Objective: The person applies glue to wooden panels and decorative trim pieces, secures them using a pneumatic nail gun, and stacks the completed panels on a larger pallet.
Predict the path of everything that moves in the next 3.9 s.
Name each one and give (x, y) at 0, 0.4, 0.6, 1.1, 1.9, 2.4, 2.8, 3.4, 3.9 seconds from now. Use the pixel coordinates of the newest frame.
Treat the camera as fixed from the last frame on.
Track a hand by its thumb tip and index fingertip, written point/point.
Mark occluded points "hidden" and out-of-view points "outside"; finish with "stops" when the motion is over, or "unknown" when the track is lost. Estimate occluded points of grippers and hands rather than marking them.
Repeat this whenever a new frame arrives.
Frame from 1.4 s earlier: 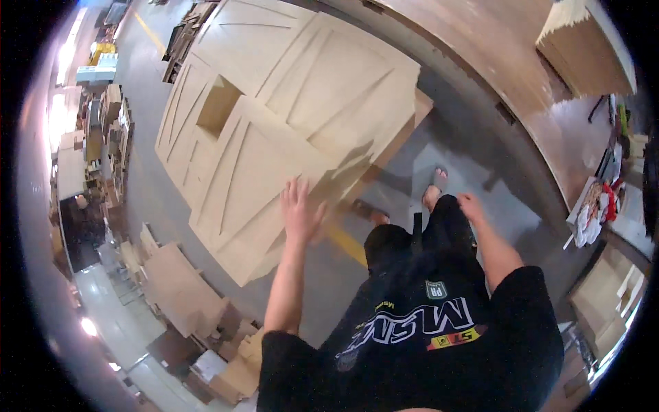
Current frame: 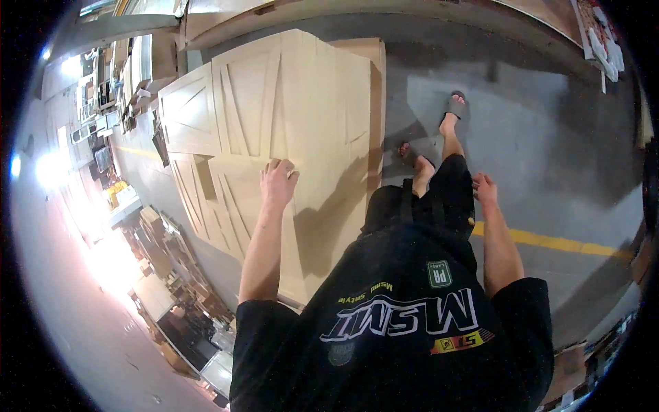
left hand: (295, 173)/(292, 166) (299, 172)/(296, 167) (301, 167)/(297, 163) (399, 128)/(394, 123) unknown
right hand: (478, 171)/(474, 173) (490, 160)/(485, 162) (503, 140)/(497, 144) (530, 64)/(524, 67) unknown

